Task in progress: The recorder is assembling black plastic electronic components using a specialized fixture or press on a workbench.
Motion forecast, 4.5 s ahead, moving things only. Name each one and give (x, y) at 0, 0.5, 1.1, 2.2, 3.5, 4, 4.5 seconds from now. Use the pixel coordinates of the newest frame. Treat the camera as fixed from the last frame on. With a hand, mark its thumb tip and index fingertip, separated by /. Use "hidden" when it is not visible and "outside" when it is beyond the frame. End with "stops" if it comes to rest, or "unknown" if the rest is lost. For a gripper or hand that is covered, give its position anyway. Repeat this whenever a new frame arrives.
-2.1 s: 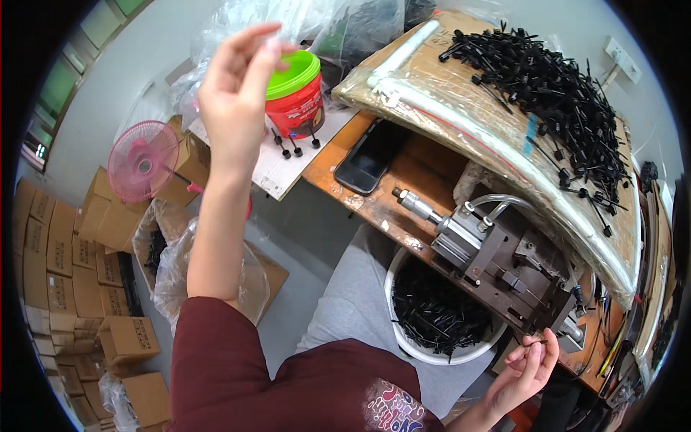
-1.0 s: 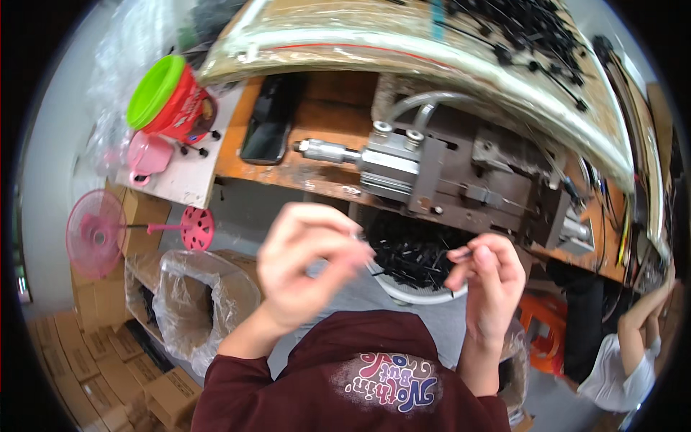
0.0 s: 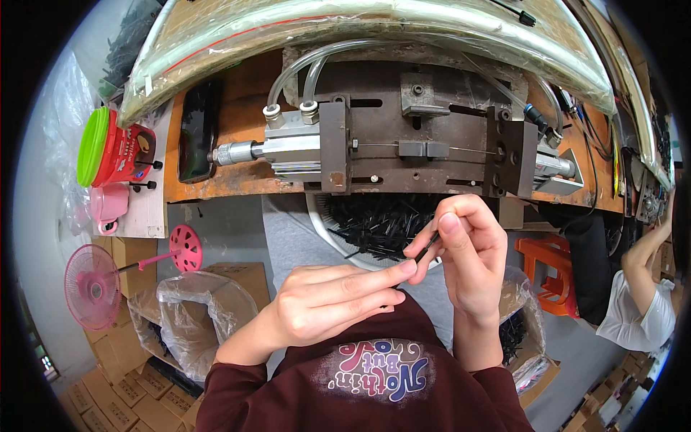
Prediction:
black plastic stem with knob: (421, 255) (421, 256) (424, 148) (427, 132) hidden hidden hidden
left hand: (386, 308)/(392, 291) (385, 309)/(392, 294) (417, 232)/(423, 209) (417, 212)/(422, 193) (421, 294)/(437, 262) (418, 285)/(432, 262) unknown
right hand: (447, 218)/(433, 216) (439, 229)/(428, 225) (488, 260)/(482, 241) unknown

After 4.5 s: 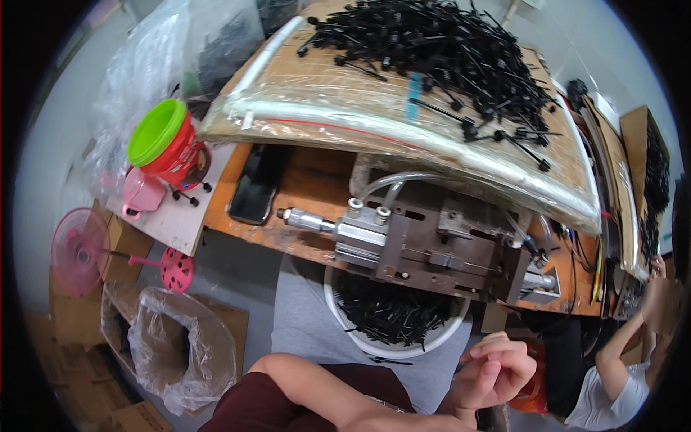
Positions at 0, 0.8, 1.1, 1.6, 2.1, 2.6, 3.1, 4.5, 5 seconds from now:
black plastic stem with knob: (531, 154) (531, 154) (531, 154) (521, 145) (524, 146) (535, 153) (551, 180) (435, 351) (451, 335)
left hand: outside outside (424, 403)/(450, 405) outside outside (484, 421)/(498, 425) (458, 350)/(478, 347) (413, 381)/(430, 366) (414, 376)/(432, 360)
right hand: (491, 364)/(500, 357) (475, 329)/(485, 327) (552, 178)/(558, 167) (538, 162)/(538, 154) (540, 160)/(540, 154) (550, 168)/(551, 160) (571, 193)/(571, 184) (489, 300)/(474, 303) (479, 306)/(463, 309)

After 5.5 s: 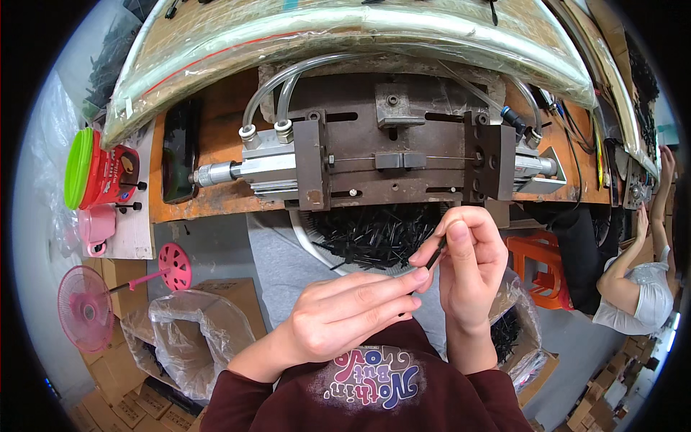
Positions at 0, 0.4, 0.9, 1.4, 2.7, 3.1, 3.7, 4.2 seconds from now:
black plastic stem with knob: (433, 258) (433, 261) (403, 158) (402, 140) hidden hidden hidden hidden
left hand: (403, 318)/(414, 298) (404, 321)/(414, 299) (399, 240)/(403, 218) (396, 209)/(398, 201) (376, 307)/(395, 276) (380, 310)/(399, 285) (390, 293)/(406, 283) (389, 291)/(408, 278)
right hand: (457, 224)/(439, 225) (455, 231)/(438, 228) (441, 242)/(438, 232) (415, 281)/(418, 275) (367, 276)/(368, 272) (369, 286)/(371, 282) unknown

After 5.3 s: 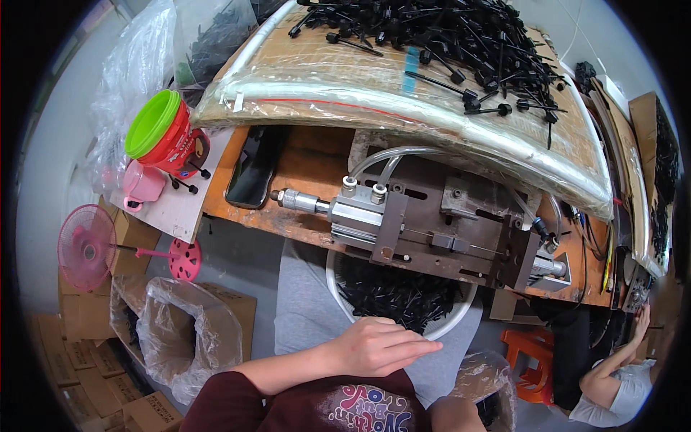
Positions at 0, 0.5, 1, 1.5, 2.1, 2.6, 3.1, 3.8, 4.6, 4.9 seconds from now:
left hand: (412, 353)/(434, 342) (410, 350)/(431, 340) outside outside outside (516, 425)/outside unknown
right hand: outside (558, 412)/(528, 419) (550, 346)/(523, 378) (531, 340)/(507, 374) outside outside outside (585, 429)/(568, 420) (585, 427)/(576, 421) (583, 392)/(572, 388)

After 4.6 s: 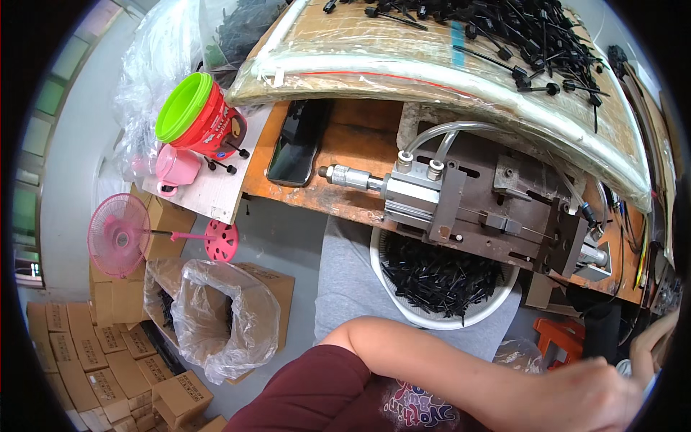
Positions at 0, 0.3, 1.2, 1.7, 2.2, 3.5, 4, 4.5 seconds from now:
right hand: (607, 430)/(601, 423) (612, 393)/(603, 388) (602, 357)/(592, 355) (597, 338)/(586, 339) (556, 313)/(545, 322) (438, 300)/(438, 311) (431, 301)/(429, 304) (487, 269)/(444, 248)

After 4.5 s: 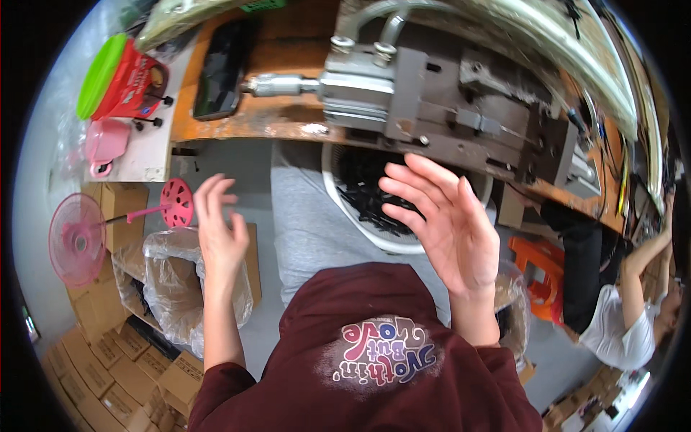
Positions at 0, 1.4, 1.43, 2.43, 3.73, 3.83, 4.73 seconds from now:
left hand: (232, 214)/(230, 183) (381, 252)/(384, 243) (381, 252)/(386, 245) (390, 249)/(407, 241) (401, 253)/(396, 262) (414, 269)/(397, 270) (426, 284)/(427, 264)
right hand: (465, 178)/(408, 157) outside (491, 426)/outside unknown

